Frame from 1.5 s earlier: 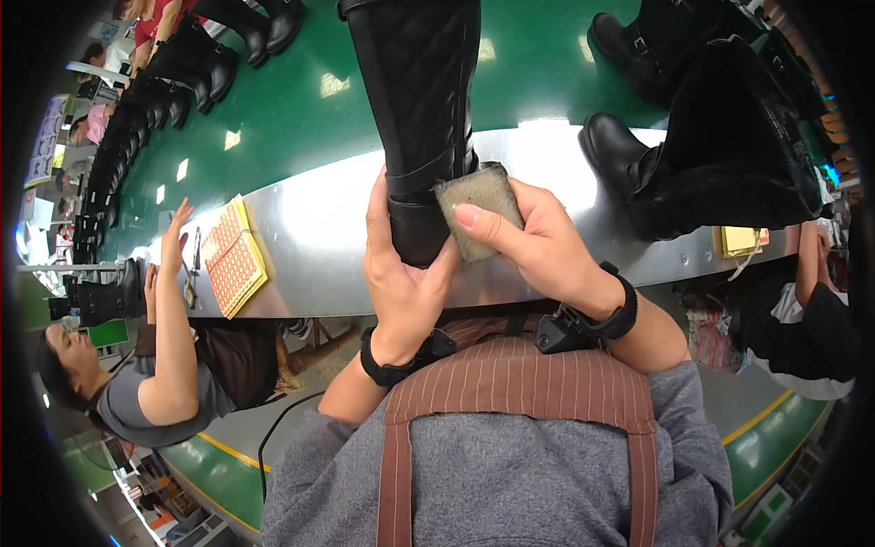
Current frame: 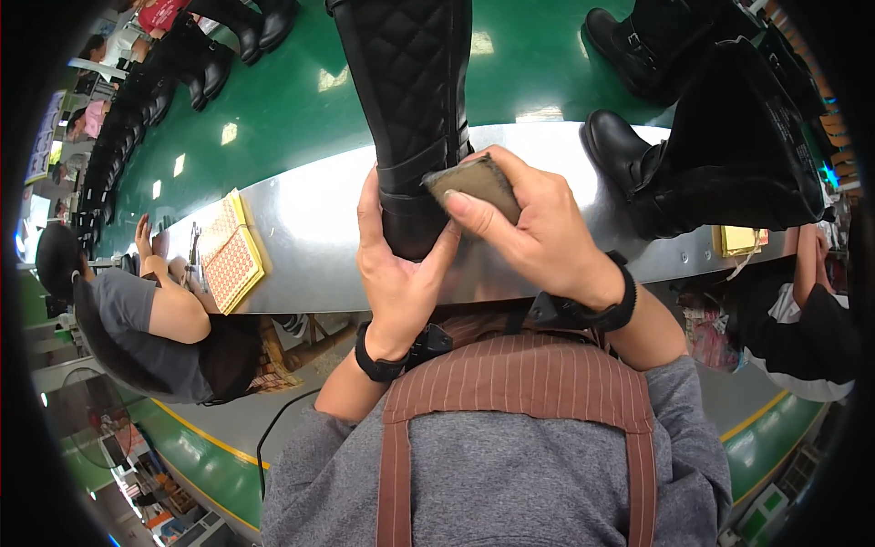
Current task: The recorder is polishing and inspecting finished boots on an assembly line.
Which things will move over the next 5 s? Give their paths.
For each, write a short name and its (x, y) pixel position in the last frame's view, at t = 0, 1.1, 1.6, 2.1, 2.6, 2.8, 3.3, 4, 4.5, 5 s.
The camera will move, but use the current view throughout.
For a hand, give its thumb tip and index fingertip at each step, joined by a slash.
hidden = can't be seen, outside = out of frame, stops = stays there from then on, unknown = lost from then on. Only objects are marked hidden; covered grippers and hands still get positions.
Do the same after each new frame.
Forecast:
tall black quilted boot: (410, 116) (414, 114) (429, 87) (451, 51) (439, 45) (434, 43) (434, 73) (418, 86) (415, 90) (431, 92)
small olive-brown cleaning block: (473, 191) (464, 239) (478, 182) (456, 92) (510, 128) (436, 104) (517, 157) (482, 136) (478, 156) (492, 153)
left hand: (454, 224)/(377, 167) (452, 222)/(373, 158) (463, 221)/(388, 154) (466, 218)/(399, 156) unknown
right hand: (454, 201)/(464, 188) (446, 235)/(451, 241) (455, 203)/(468, 187) (436, 111)/(475, 91) (482, 127)/(497, 122) (414, 112)/(428, 85) (493, 171)/(517, 153) (455, 140)/(476, 143) (456, 153)/(471, 146) (474, 150)/(480, 136)

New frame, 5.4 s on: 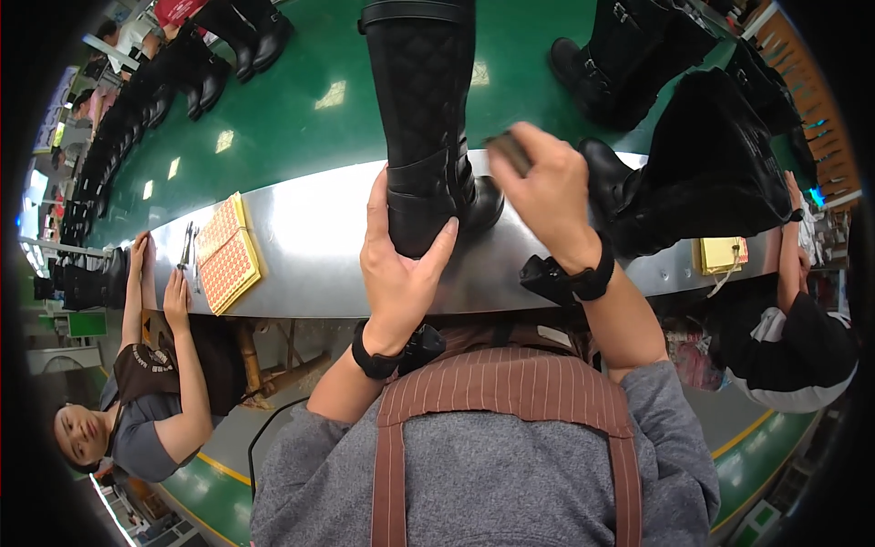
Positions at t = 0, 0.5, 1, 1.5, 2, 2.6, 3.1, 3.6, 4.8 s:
tall black quilted boot: (424, 116) (430, 116) (373, 93) (407, 118) (335, 177) (338, 163) (338, 163) (338, 163) (388, 183)
tall black quilted boot: (694, 185) (694, 185) (694, 185) (694, 185) (695, 176) (658, 191) (697, 187) (659, 193) (646, 211)
small olive-brown cleaning block: (509, 152) (494, 199) (630, 275) hidden hidden hidden hidden hidden hidden
left hand: (451, 225)/(391, 167) (453, 224)/(393, 163) (430, 216)/(356, 172) (447, 217)/(378, 169) (405, 231)/(354, 212) (575, 245)/(561, 239) (622, 218)/(616, 262) (398, 318)/(376, 298) (461, 218)/(472, 199)
right hand: (487, 146)/(504, 146) (466, 203)/(480, 197) (619, 277)/(629, 274) (684, 234)/(699, 226) (621, 235)/(632, 216) (593, 258)/(603, 229) (585, 259)/(606, 221) (606, 271)/(610, 224) (561, 242)/(543, 217)

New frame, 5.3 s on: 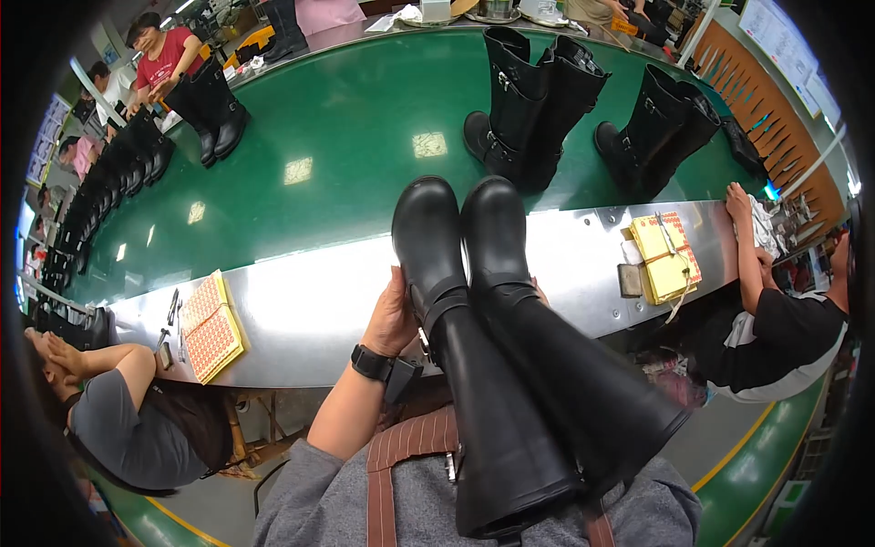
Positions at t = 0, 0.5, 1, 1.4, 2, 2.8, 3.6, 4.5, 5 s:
tall black quilted boot: (479, 369) (458, 366) (370, 339) (404, 356) (422, 393) (420, 394) (446, 409) (364, 250) (343, 253)
tall black quilted boot: (554, 349) (539, 350) (574, 234) (587, 238) (587, 238) (587, 238) (587, 238) (598, 226) (597, 230)
left hand: (394, 264)/(426, 255) (394, 258)/(422, 250) (354, 217)/(424, 230) (367, 253)/(416, 241) (415, 289)/(447, 269) (405, 303)/(432, 274) (428, 326)/(450, 285) (434, 321)/(348, 260) (365, 276)/(376, 266)
right hand: (502, 279)/(488, 256) (526, 275)/(497, 257) (543, 271)/(528, 262) (573, 259)/(580, 232) (543, 272)/(541, 223) (571, 317)/(581, 320) (508, 296)/(524, 255) (535, 289)/(550, 274) (604, 310)/(609, 293)

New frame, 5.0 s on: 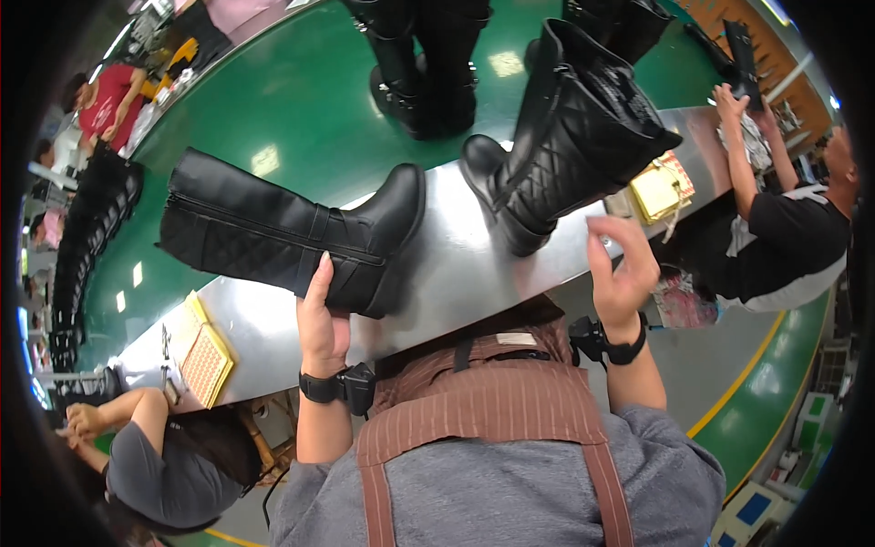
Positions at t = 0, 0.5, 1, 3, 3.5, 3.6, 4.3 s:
tall black quilted boot: (294, 239) (270, 290) (307, 223) (454, 333) (281, 320) (261, 337) (345, 447)
tall black quilted boot: (561, 150) (561, 150) (561, 151) (507, 312) (461, 282) stops
small olive-brown cleaning block: (618, 206) (618, 206) (618, 206) (618, 206) (615, 202) (614, 201) (565, 474)
left hand: (321, 258)/(333, 243) (306, 330)/(299, 287) (363, 274)/(350, 260) (351, 244)/(395, 229) (315, 237)/(389, 224) (308, 240)/(387, 228) (291, 339)/(389, 323)
right hand: (590, 242)/(593, 221) (394, 337)/(381, 241) (544, 219)/(576, 184) (482, 220)/(453, 193) (549, 226)/(563, 204) (598, 204)/(624, 187) (573, 372)/(594, 353)

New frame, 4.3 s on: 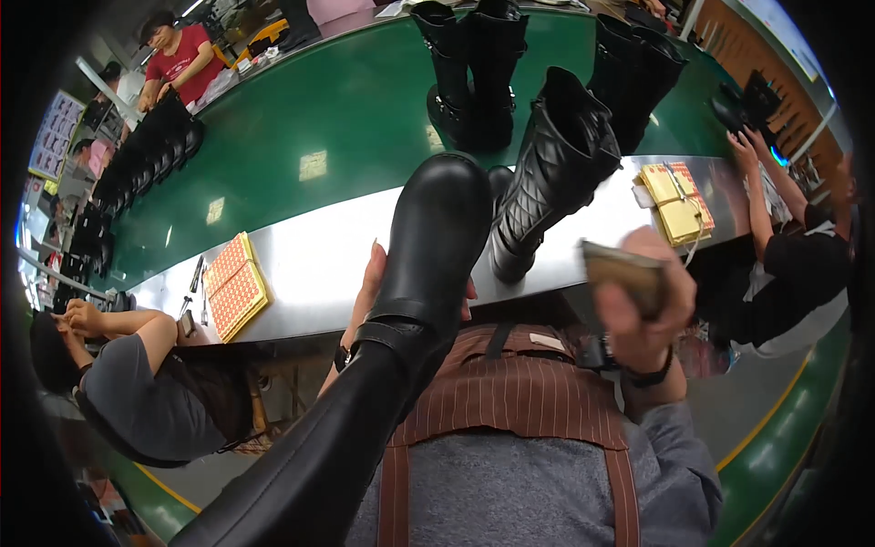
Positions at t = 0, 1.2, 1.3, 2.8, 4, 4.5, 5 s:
tall black quilted boot: (383, 362) hidden hidden (379, 229) (370, 213) (366, 233) (538, 258)
tall black quilted boot: (547, 171) (547, 171) (547, 171) (538, 173) (567, 186) (445, 243) (515, 150)
small olive-brown cleaning block: (625, 278) (509, 269) (513, 259) hidden hidden (594, 214) (594, 214)
right hand: (613, 272)/(629, 250) (476, 292)/(490, 273) (479, 288)/(496, 272) (501, 247)/(511, 216) (542, 222)/(512, 215) (505, 215)/(512, 164) (556, 177)/(524, 158)

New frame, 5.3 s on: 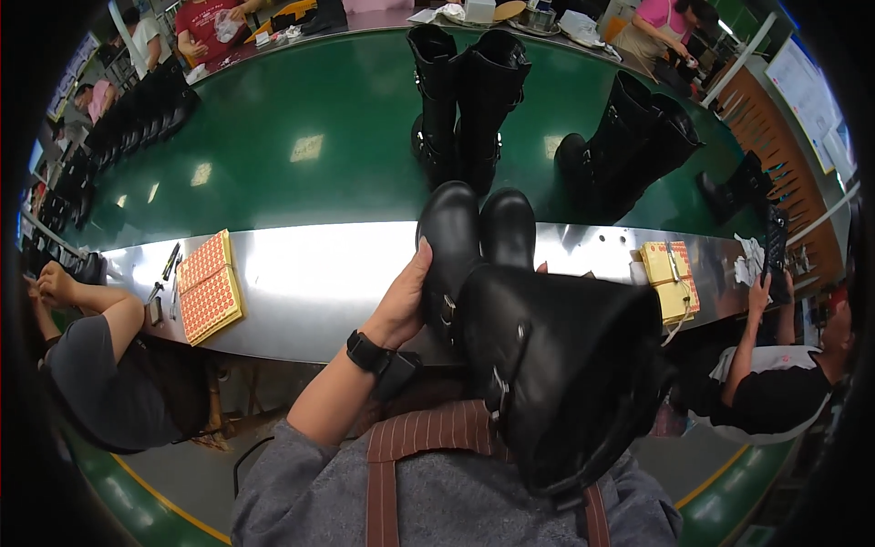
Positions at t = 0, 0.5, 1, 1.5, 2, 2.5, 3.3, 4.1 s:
tall black quilted boot: (513, 335) (443, 162) (440, 165) (440, 152) (476, 189) (541, 277) (658, 99) (525, 41)
tall black quilted boot: (510, 232) (538, 174) (534, 172) (541, 167) (553, 206) (655, 310) (586, 198) (503, 33)
left hand: (421, 242)/(458, 240) (387, 238)/(436, 230) (380, 247)/(413, 230) (388, 253)/(417, 233) (412, 254)/(460, 247) (453, 276)/(494, 286) (437, 253)/(465, 262) (423, 254)/(449, 262)
right hand: (569, 264)/(520, 245) (576, 266)/(529, 244) (566, 262)/(530, 243) (562, 268)/(531, 249) (526, 299)/(529, 252) (660, 299)/(675, 271) (647, 174)/(671, 175) outside

